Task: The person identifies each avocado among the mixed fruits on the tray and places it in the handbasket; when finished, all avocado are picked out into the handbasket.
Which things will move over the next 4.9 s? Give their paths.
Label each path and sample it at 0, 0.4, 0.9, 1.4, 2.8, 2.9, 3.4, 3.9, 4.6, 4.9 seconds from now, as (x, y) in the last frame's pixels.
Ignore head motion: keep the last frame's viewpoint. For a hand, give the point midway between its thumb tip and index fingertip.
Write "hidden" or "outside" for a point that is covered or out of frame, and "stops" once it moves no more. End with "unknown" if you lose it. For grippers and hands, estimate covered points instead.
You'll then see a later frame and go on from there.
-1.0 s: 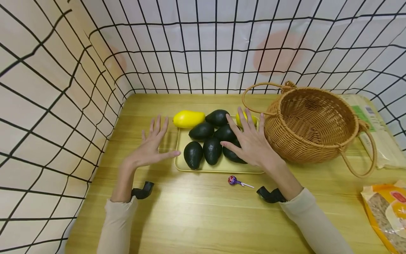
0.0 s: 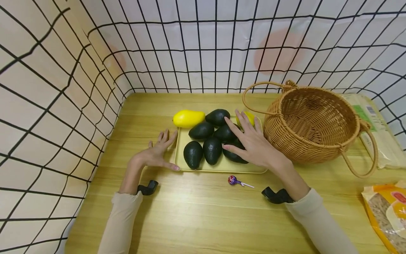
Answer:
dark green avocado: (235, 152) (235, 152) (235, 152) (235, 152) (235, 151) (235, 151) (237, 149) (273, 123) (306, 116) (299, 132)
right hand: (228, 132) (232, 139) (236, 146) (233, 152) (232, 153) (232, 153) (236, 150) (276, 125) (307, 114) (305, 118)

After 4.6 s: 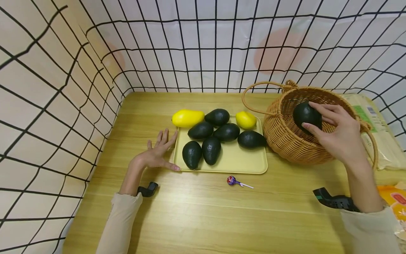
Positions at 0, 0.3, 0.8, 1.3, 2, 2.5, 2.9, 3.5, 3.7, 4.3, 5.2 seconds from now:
dark green avocado: (307, 117) (299, 133) (315, 138) stops
dark green avocado: (211, 150) (211, 150) (211, 150) (211, 150) (211, 151) (209, 151) (210, 151) (218, 146) (230, 137) (304, 111) (293, 121)
right hand: (307, 115) (305, 119) (257, 129) (218, 151) (214, 155) (212, 155) (211, 156) (220, 152) (233, 143) (303, 116) (297, 115)

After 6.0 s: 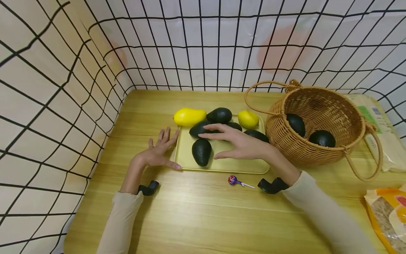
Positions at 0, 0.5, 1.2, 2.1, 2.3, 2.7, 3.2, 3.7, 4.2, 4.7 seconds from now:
dark green avocado: (202, 152) (202, 152) (200, 152) (201, 152) (208, 150) (235, 134) (308, 107) (318, 110) (309, 124) (309, 124)
right hand: (210, 146) (202, 157) (201, 160) (203, 159) (209, 157) (237, 142) (307, 113) (317, 111) (319, 108) (301, 107)

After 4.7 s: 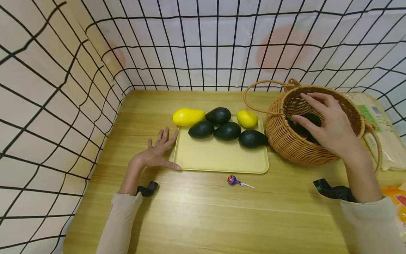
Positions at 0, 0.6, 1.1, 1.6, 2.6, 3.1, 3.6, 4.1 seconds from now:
dark green avocado: (253, 138) (253, 138) (253, 138) (251, 139) (252, 143) (304, 119) (332, 113) (329, 115)
right hand: (300, 107) (247, 138) (247, 141) (248, 141) (251, 145) (302, 120) (330, 111) (327, 112)

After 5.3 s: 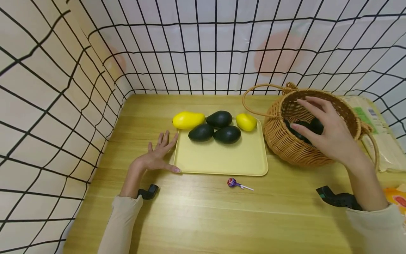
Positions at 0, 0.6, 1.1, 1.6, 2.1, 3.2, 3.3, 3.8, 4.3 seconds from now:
dark green avocado: (227, 135) (227, 135) (227, 135) (226, 134) (227, 135) (256, 123) (267, 119) (314, 107) (322, 106)
right hand: (297, 114) (232, 137) (227, 137) (226, 139) (225, 139) (259, 129) (270, 124) (315, 110) (324, 107)

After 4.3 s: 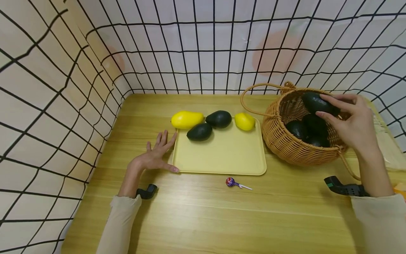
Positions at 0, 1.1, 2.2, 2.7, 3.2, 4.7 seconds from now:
dark green avocado: (320, 106) (292, 114) stops
dark green avocado: (200, 132) (200, 132) (200, 132) (199, 132) (199, 132) (254, 113)
right hand: (322, 107) (309, 105) (201, 137) (200, 136) (199, 136) (257, 119)

